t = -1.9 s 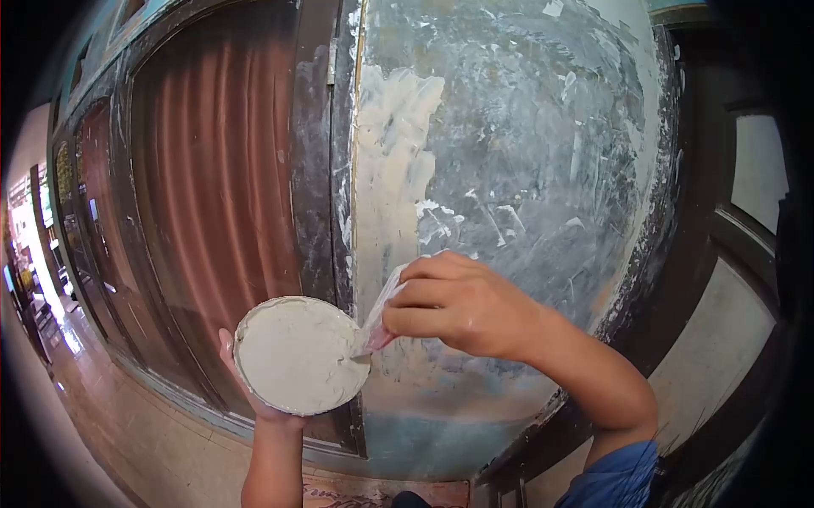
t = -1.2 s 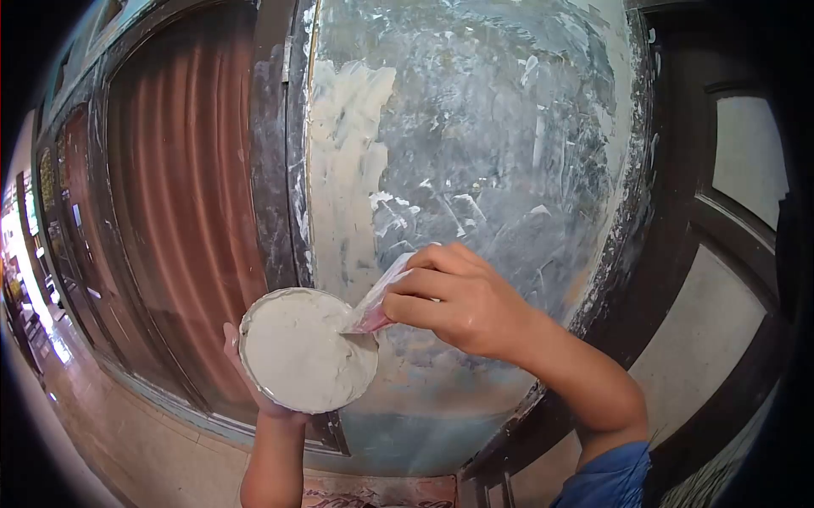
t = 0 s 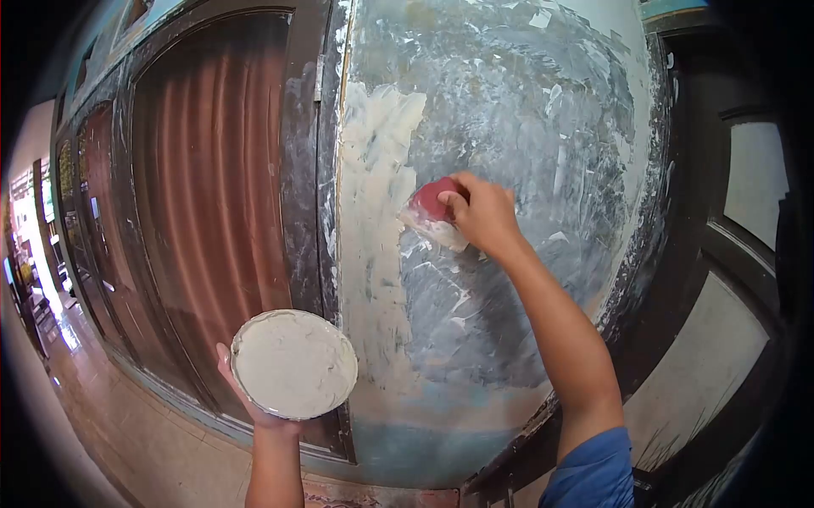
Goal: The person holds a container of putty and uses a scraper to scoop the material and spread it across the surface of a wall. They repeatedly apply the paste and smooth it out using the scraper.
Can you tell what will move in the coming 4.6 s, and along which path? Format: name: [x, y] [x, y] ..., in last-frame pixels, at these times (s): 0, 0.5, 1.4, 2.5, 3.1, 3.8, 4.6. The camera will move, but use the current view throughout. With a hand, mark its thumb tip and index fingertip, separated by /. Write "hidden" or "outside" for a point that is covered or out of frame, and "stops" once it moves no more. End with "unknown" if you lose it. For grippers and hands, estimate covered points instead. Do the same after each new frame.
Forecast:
round putty container: [294, 364] [276, 366] [268, 361] [261, 356] [256, 354] [249, 358] [268, 355]
red plastic scraper: [435, 211] [437, 211] [428, 209] [435, 219] [427, 211] [436, 210] [468, 176]
left hand: [215, 349]/[269, 317] [206, 345]/[259, 320] [196, 343]/[247, 315] [187, 346]/[236, 311] [188, 342]/[237, 311] [181, 348]/[226, 316] [192, 342]/[241, 307]
right hand: [440, 196]/[446, 189] [448, 191]/[450, 183] [437, 196]/[441, 188] [448, 196]/[456, 188] [434, 197]/[442, 190] [452, 185]/[461, 182] [495, 155]/[499, 156]

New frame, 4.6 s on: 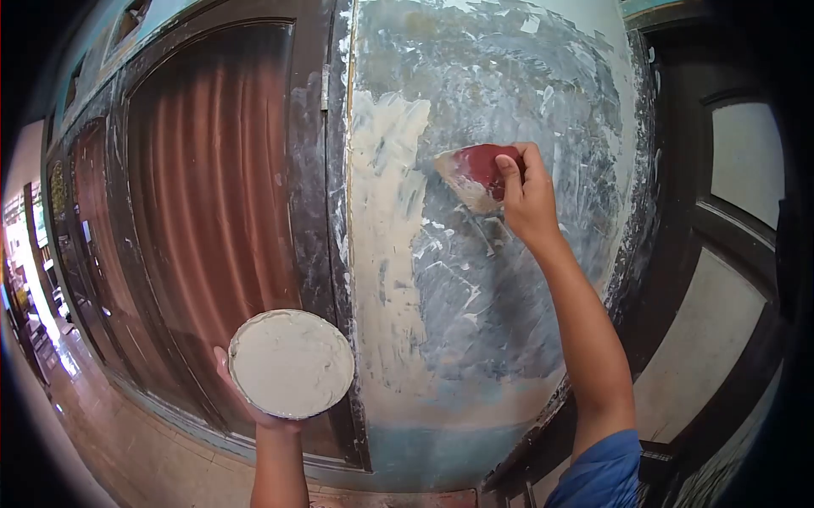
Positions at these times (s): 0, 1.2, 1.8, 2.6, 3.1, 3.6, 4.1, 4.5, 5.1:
round putty container: [291, 363] [307, 367] [314, 359] [313, 350] [306, 349] [304, 350] [296, 355] [294, 359] [290, 363]
red plastic scraper: [477, 175] [388, 338] [394, 324] [441, 247] [441, 237] [434, 242] [442, 226] [452, 224] [444, 246]
left hand: [211, 356]/[259, 317] [233, 348]/[288, 318] [240, 342]/[294, 313] [242, 338]/[290, 308] [237, 338]/[285, 308] [235, 340]/[282, 308] [229, 344]/[278, 314] [224, 349]/[273, 318] [218, 354]/[266, 321]
right hand: [501, 155]/[503, 155] [415, 377]/[389, 361] [423, 356]/[402, 342] [458, 237]/[455, 224] [457, 218]/[459, 208] [452, 224]/[454, 215] [454, 213]/[456, 203] [465, 212]/[467, 201] [459, 231]/[460, 221]

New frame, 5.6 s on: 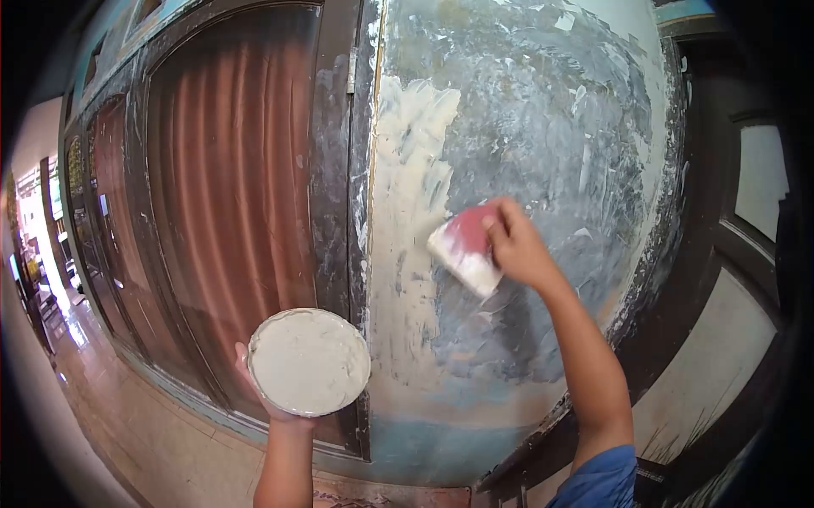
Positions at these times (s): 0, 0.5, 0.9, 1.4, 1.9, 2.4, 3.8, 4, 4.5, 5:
round putty container: [309, 362] [371, 389] [387, 394] [414, 406] [418, 389] [401, 378] [294, 383] [289, 379] stops
red plastic scraper: [468, 246] [463, 340] [482, 336] [508, 355] [506, 336] [477, 326] [463, 262] [464, 252] [466, 255] [454, 271]
left hand: [237, 347]/[289, 318] [301, 363]/[362, 342] [306, 370]/[377, 344] [323, 383]/[400, 351] [332, 368]/[405, 338] [319, 361]/[387, 331] [233, 379]/[276, 351] [226, 374]/[278, 342] unknown
right hand: [484, 221]/[484, 213] [457, 315]/[454, 313] [511, 358]/[494, 347] [525, 400]/[509, 387] [525, 378]/[503, 362] [509, 343]/[494, 329] [474, 242]/[477, 236] [476, 237]/[478, 231] [481, 235]/[482, 228] [467, 254]/[470, 247]

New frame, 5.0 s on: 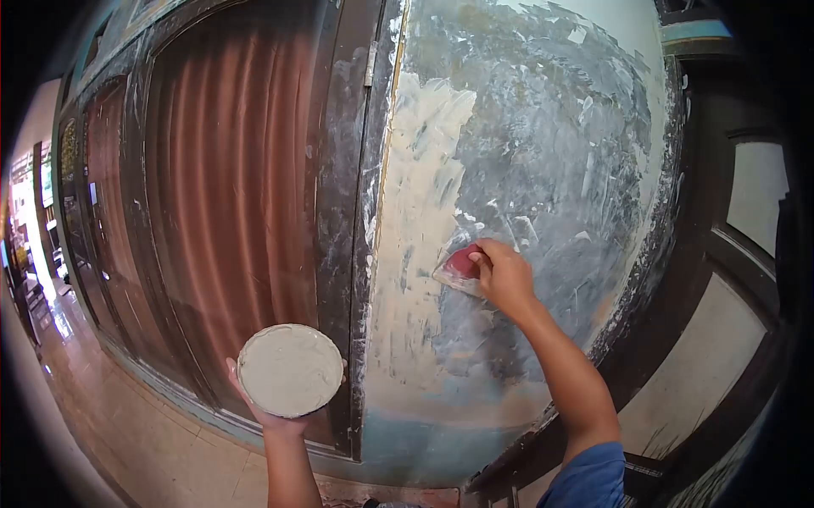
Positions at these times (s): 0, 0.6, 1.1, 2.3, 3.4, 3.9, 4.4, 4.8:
round putty container: [290, 371] [291, 372] [291, 376] [301, 387] [392, 413] [420, 414] [430, 419] [435, 429]
red plastic scraper: [462, 268] [475, 244] [474, 258] [480, 257] [457, 362] [482, 374] [495, 394] [504, 406]
left hand: [228, 362]/[279, 333] [225, 364]/[280, 334] [231, 361]/[277, 337] [236, 377]/[282, 352] [334, 389]/[389, 377] [365, 393]/[416, 380] [377, 392]/[430, 385] [382, 403]/[436, 393]
right hand: [475, 251]/[477, 245] [494, 226]/[495, 221] [489, 243]/[490, 236] [496, 236]/[497, 233] [465, 341]/[467, 341] [500, 384]/[487, 378] [514, 407]/[500, 404] [523, 424]/[509, 422]

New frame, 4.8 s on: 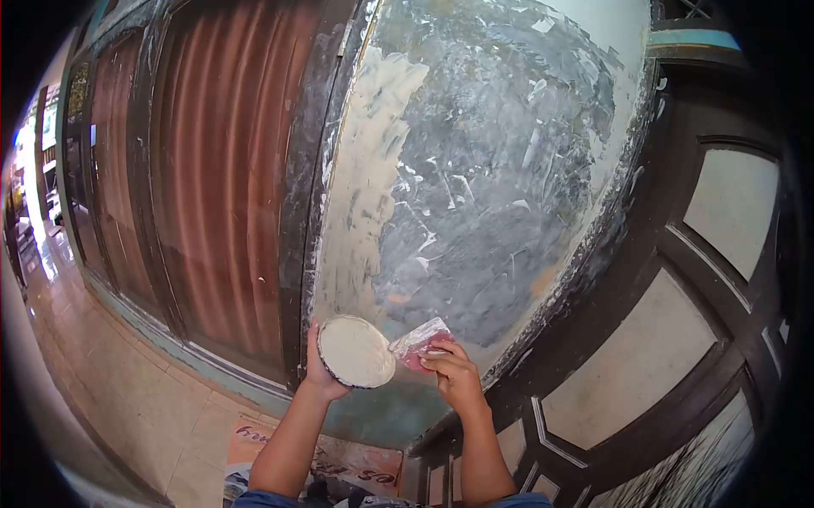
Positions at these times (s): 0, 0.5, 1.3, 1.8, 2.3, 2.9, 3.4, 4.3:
round putty container: [355, 353] [359, 344] [358, 328] [359, 339] [349, 342] [253, 298] [265, 321] [265, 323]
red plastic scraper: [421, 345] [417, 333] [406, 317] [394, 319] [397, 315] [393, 311] stops
left hand: [311, 319]/[360, 320] [312, 310]/[367, 314] [317, 293]/[367, 302] [323, 304]/[369, 315] [305, 310]/[352, 314] [206, 296]/[242, 274] [217, 319]/[249, 295] [216, 322]/[249, 300]
right hand: [439, 369]/[423, 360] [433, 356]/[416, 347] [417, 338]/[406, 325] [402, 337]/[394, 325] [407, 322]/[406, 314] [403, 306]/[407, 300] [405, 300]/[409, 294] [401, 305]/[403, 299]

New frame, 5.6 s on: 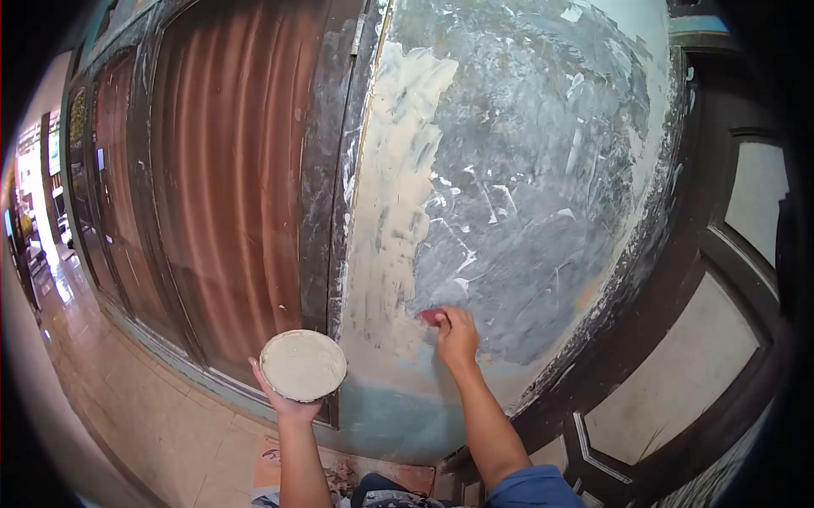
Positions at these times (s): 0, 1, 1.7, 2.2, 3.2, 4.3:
round putty container: [303, 366] [307, 370] [316, 370] [308, 370] [323, 347] [356, 336]
red plastic scraper: [430, 319] [434, 326] [431, 334] [433, 325] [411, 325] [424, 339]
left hand: [249, 362]/[286, 338] [254, 366]/[290, 343] [262, 361]/[302, 339] [254, 361]/[293, 339] [263, 333]/[305, 311] [300, 315]/[348, 298]
right hand: [438, 317]/[441, 311] [449, 321]/[452, 314] [440, 331]/[443, 327] [445, 322]/[449, 316] [429, 335]/[422, 329] [436, 361]/[429, 353]

